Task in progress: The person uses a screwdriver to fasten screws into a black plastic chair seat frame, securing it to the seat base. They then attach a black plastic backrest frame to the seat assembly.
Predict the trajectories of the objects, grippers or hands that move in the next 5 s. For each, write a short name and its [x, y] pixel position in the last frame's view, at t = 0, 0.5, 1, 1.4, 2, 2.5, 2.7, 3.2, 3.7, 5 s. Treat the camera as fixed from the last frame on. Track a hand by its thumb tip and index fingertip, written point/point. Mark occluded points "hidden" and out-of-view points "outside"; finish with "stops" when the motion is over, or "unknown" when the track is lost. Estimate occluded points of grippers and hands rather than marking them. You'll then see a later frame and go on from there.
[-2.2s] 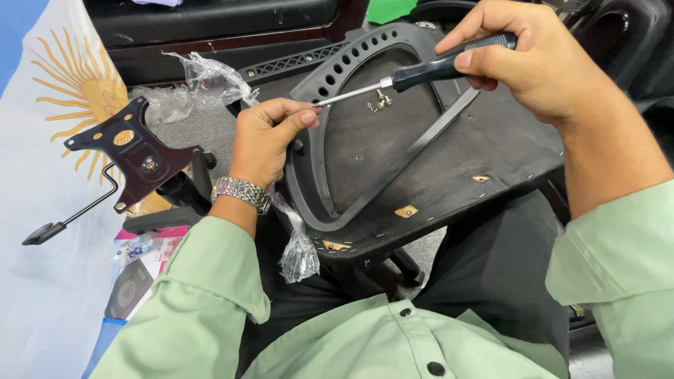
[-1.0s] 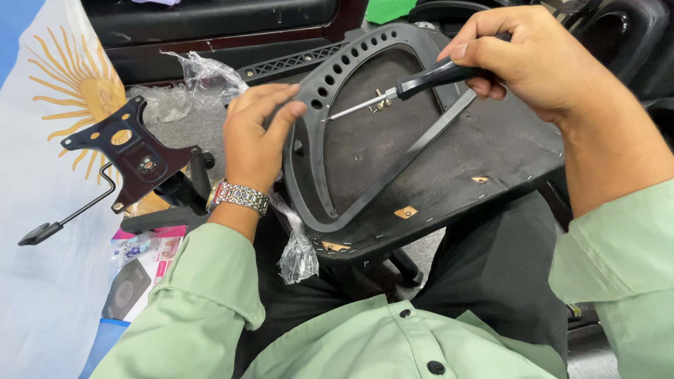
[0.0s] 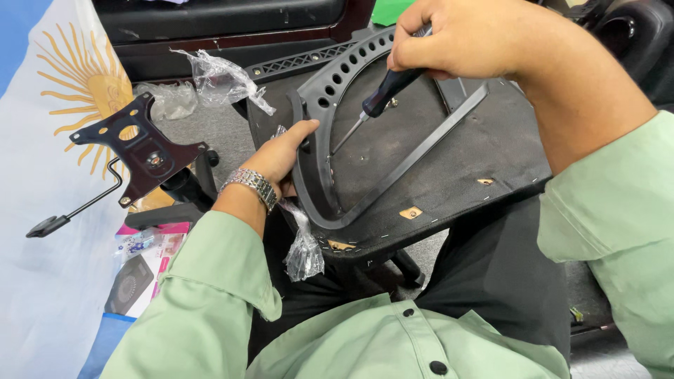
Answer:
black-handled screwdriver: [381, 97] [368, 104] [364, 106] [359, 106] [350, 108] [347, 108] [350, 107] [352, 106] [351, 106] [331, 110]
small screw: [332, 155] [328, 162] [328, 163] [327, 162] [320, 162] [318, 163] [320, 162] [325, 159] [324, 157] hidden
left hand: [315, 120]/[324, 146] [313, 122]/[318, 145] [315, 122]/[308, 142] [315, 122]/[317, 143] [318, 139]/[321, 151] [303, 133]/[284, 117] [317, 168]/[312, 139] [319, 172]/[316, 159] [318, 148]/[318, 155] [311, 150]/[317, 145]
right hand: [394, 60]/[401, 74] [378, 70]/[394, 79] [372, 72]/[391, 77] [364, 72]/[375, 72] [370, 86]/[361, 75] [362, 85]/[355, 79] [360, 84]/[356, 76] [362, 82]/[359, 74] [358, 84]/[358, 73] [332, 85]/[345, 70]

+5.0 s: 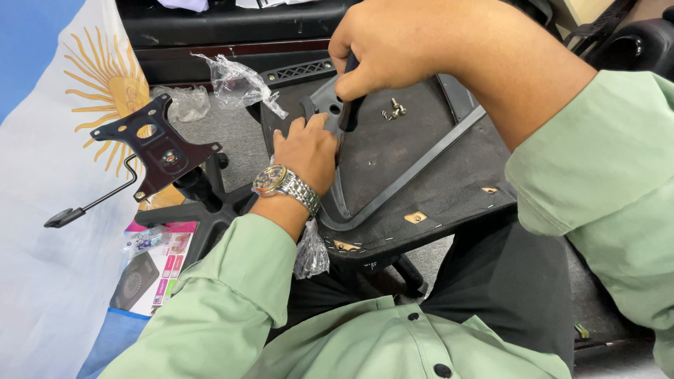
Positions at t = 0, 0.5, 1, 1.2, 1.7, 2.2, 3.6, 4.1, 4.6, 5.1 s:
black-handled screwdriver: [349, 114] [344, 118] [345, 113] [336, 114] [340, 112] [353, 108] [354, 127] [357, 129] [352, 125] [356, 119]
left hand: [324, 152]/[330, 148] [325, 158]/[329, 152] [325, 156]/[332, 156] [326, 145]/[339, 146] [306, 122]/[307, 155] [328, 101]/[341, 132] [328, 113]/[337, 137] [328, 116]/[333, 140] stops
right hand: [351, 89]/[364, 76] [344, 99]/[348, 74] [338, 83]/[348, 64] [304, 85]/[306, 70] [315, 63]/[306, 69] [342, 70]/[322, 57] [339, 97]/[368, 78] [354, 113]/[390, 79] [338, 99]/[368, 74] [341, 89]/[373, 70]

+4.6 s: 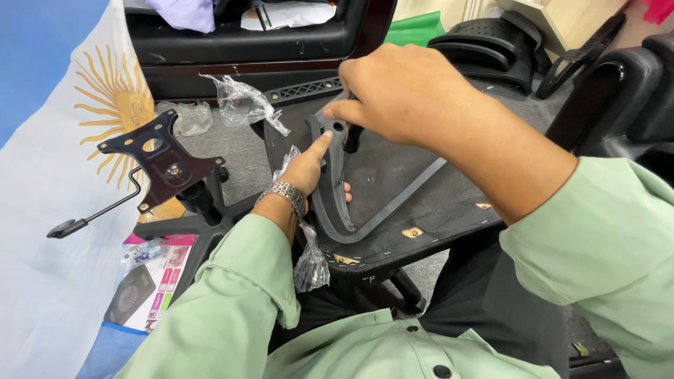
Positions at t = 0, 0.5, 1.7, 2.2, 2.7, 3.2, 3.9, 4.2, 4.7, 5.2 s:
black-handled screwdriver: [353, 139] [356, 134] [347, 134] [355, 132] [351, 131] [392, 95] [421, 150] [412, 171] [420, 144] [420, 144]
black plastic loop frame with holes: [339, 135] [340, 135] [335, 136] [340, 135] [338, 134] [345, 130] [363, 124] [388, 125] [380, 125] [377, 110]
left hand: [329, 130]/[335, 156] [330, 130]/[332, 156] [329, 128]/[335, 153] [330, 129]/[333, 156] [330, 129]/[334, 157] [331, 131]/[333, 159] [340, 117]/[341, 149] [364, 112]/[358, 152] [346, 98]/[318, 121] [319, 115]/[330, 125]
right hand: [340, 115]/[367, 93] [342, 106]/[372, 89] [340, 129]/[332, 107] [348, 120]/[347, 102] [351, 117]/[348, 99] [391, 64]/[395, 60] [445, 152]/[431, 137] [434, 173]/[417, 163] [404, 142]/[403, 139] [378, 144]/[381, 140]

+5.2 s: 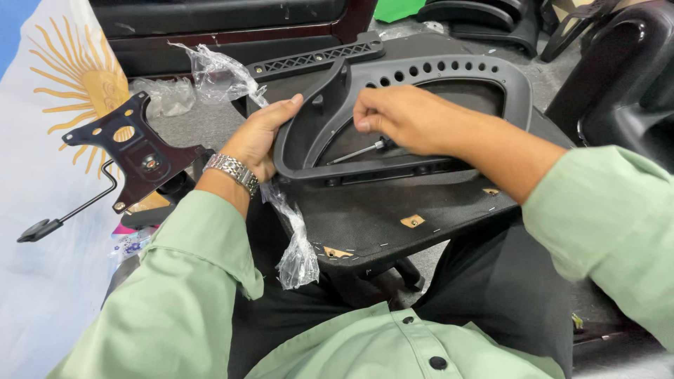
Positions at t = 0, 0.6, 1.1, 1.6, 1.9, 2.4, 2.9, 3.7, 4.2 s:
black-handled screwdriver: [377, 145] [377, 145] [377, 145] [377, 145] [377, 145] [377, 145] [377, 145] [392, 142] [393, 91]
black plastic loop frame with holes: [360, 86] [353, 98] [340, 97] [342, 93] [343, 94] [347, 94] [344, 93] [348, 93] [343, 100]
left hand: [297, 94]/[311, 104] [273, 112]/[307, 148] [272, 137]/[309, 170] [275, 144]/[306, 174] [276, 143]/[306, 174] [282, 144]/[304, 177] stops
right hand: [361, 124]/[365, 119] [334, 141]/[343, 132] [303, 171]/[307, 168] [306, 182]/[309, 171] [306, 185]/[315, 173] [318, 182]/[336, 183] [314, 183]/[336, 183] [393, 117]/[416, 107] [401, 51]/[387, 29]

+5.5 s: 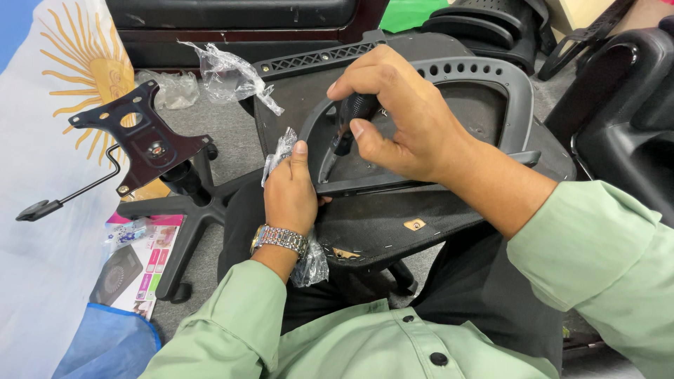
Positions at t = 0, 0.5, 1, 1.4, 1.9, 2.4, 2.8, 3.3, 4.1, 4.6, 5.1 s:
black-handled screwdriver: [347, 135] [343, 139] [394, 91] [407, 83] [408, 81] [406, 82] [408, 88] [401, 92] [382, 97] [377, 107] [383, 110]
black plastic loop frame with holes: [326, 128] [325, 131] [372, 102] [372, 102] [372, 102] [372, 102] [372, 102] [370, 106] [353, 121] [350, 124] [344, 129]
small screw: hidden hidden [330, 150] [330, 142] [326, 140] [325, 141] [326, 144] [336, 155] [336, 169] [339, 176] [345, 177]
left hand: [298, 140]/[314, 178] [303, 144]/[315, 179] [319, 168]/[305, 122] [330, 157]/[325, 152] [332, 146]/[317, 152] [330, 145]/[316, 149] [333, 148]/[316, 149] [316, 147]/[292, 177] [324, 142]/[320, 165] [323, 144]/[330, 174] [302, 135]/[326, 176]
right hand: [356, 126]/[344, 92] [358, 124]/[350, 92] [424, 63]/[439, 31] [450, 45]/[465, 12] [462, 41]/[475, 10] [458, 34]/[472, 6] [449, 37]/[455, 28] [429, 38]/[432, 28] [389, 56]/[405, 61] [375, 72]/[383, 47] [363, 83]/[373, 54]

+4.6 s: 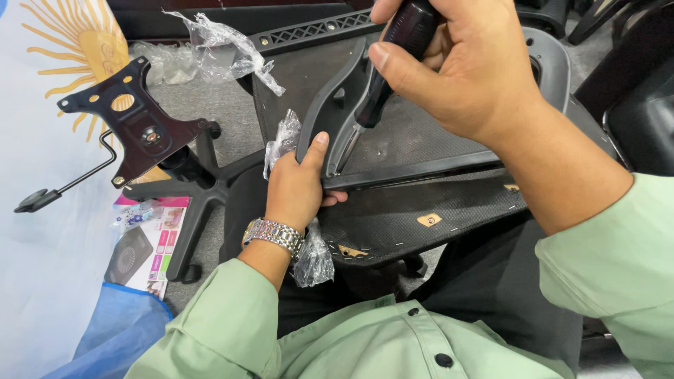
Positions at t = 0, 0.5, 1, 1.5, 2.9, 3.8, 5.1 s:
black-handled screwdriver: [374, 100] [368, 106] [365, 115] [359, 119] [342, 122] [343, 121] [346, 130]
black plastic loop frame with holes: [350, 114] [342, 120] [339, 120] [336, 125] [327, 134] stops
left hand: [323, 132]/[333, 163] [301, 122]/[329, 165] [306, 124]/[333, 165] [306, 124]/[334, 167] [309, 125]/[332, 173] [311, 127]/[332, 172] [329, 165]/[334, 165]
right hand: [377, 52]/[387, 21] [363, 66]/[374, 31] [353, 74]/[362, 40] [344, 80]/[353, 44] [321, 101]/[325, 63] [324, 101]/[334, 67] [335, 104]/[337, 72]

